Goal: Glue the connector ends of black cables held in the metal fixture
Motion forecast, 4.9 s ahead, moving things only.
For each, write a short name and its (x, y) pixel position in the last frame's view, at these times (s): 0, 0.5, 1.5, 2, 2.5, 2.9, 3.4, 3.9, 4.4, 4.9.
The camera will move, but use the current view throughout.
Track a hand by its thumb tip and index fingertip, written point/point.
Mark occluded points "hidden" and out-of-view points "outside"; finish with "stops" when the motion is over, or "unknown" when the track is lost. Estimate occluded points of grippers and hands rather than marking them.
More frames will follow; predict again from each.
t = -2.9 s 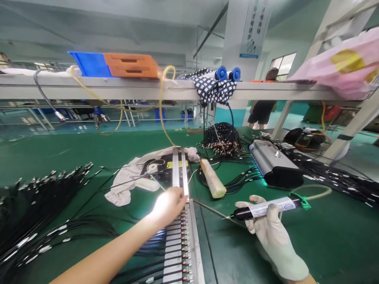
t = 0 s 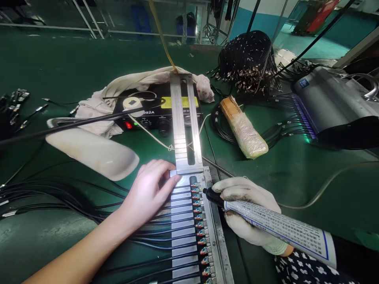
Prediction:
glue syringe with white label: (285, 229) (282, 225) (282, 225) (284, 228) (285, 228) (282, 222) (290, 241) (285, 234) stops
right hand: (224, 211)/(222, 202) (221, 209)/(221, 198) (222, 210)/(222, 197) (223, 210)/(222, 199) (223, 211)/(222, 199) (221, 208)/(221, 196) (228, 224)/(226, 209) (224, 219)/(222, 205) stops

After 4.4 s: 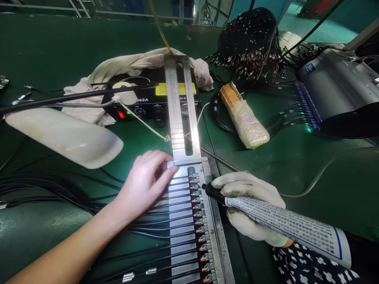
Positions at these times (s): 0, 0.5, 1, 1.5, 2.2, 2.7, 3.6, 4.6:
glue syringe with white label: (288, 225) (287, 223) (294, 238) (295, 239) (290, 232) (298, 253) (300, 253) (303, 261)
right hand: (225, 209)/(221, 196) (224, 208)/(223, 194) (226, 221)/(224, 204) (228, 220)/(225, 206) (226, 217)/(225, 201) (230, 230)/(226, 213) (232, 230)/(228, 215) (236, 237)/(230, 222)

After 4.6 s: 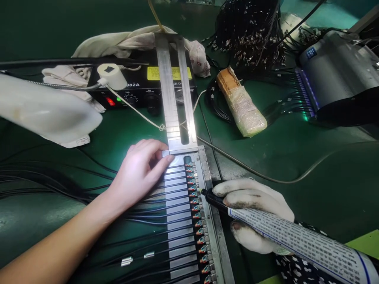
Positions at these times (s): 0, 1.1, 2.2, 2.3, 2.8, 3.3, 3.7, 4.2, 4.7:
glue syringe with white label: (296, 239) (295, 239) (302, 244) (310, 258) (300, 252) (304, 256) (303, 254) (300, 250) (317, 275)
right hand: (231, 220)/(225, 206) (232, 222)/(226, 208) (234, 228)/(231, 210) (238, 237)/(234, 218) (234, 233)/(228, 216) (239, 233)/(230, 220) (239, 233)/(231, 220) (235, 232)/(229, 216) (245, 248)/(238, 228)

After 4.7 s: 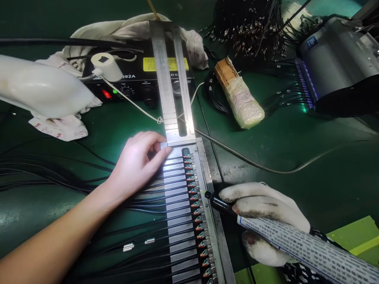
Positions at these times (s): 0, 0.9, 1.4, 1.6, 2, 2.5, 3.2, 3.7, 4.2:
glue syringe with white label: (306, 249) (302, 245) (302, 245) (299, 241) (298, 241) (318, 274) (307, 264) (308, 263) (305, 257)
right hand: (240, 230)/(233, 212) (237, 225)/(230, 213) (239, 224)/(230, 213) (235, 224)/(229, 211) (232, 224)/(227, 208) (243, 250)/(237, 226) (239, 243)/(231, 224) (238, 248)/(232, 223) (238, 238)/(231, 220)

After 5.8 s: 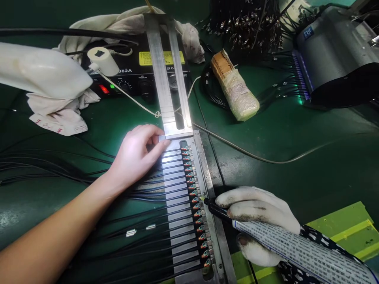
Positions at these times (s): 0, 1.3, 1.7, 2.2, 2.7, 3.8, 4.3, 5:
glue syringe with white label: (301, 251) (307, 256) (306, 267) (308, 267) (306, 265) outside (312, 280) (312, 280)
right hand: (235, 234)/(228, 218) (237, 237)/(233, 217) (236, 247)/(230, 226) (241, 248)/(233, 232) (240, 245)/(233, 230) (248, 266)/(236, 243) (243, 259)/(234, 239) (244, 261)/(234, 241)

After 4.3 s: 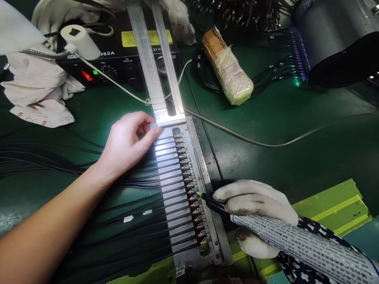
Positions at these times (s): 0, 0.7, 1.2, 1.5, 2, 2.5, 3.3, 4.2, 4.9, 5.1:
glue syringe with white label: (298, 245) (299, 245) (295, 241) (306, 252) (303, 258) (306, 262) (306, 259) (311, 275) (314, 279) (314, 277)
right hand: (235, 232)/(226, 216) (235, 234)/(227, 218) (232, 235)/(225, 212) (246, 241)/(233, 220) (240, 249)/(228, 224) (242, 254)/(231, 231) (241, 247)/(229, 224) (241, 263)/(232, 238) (249, 259)/(234, 240) (247, 260)/(235, 239)

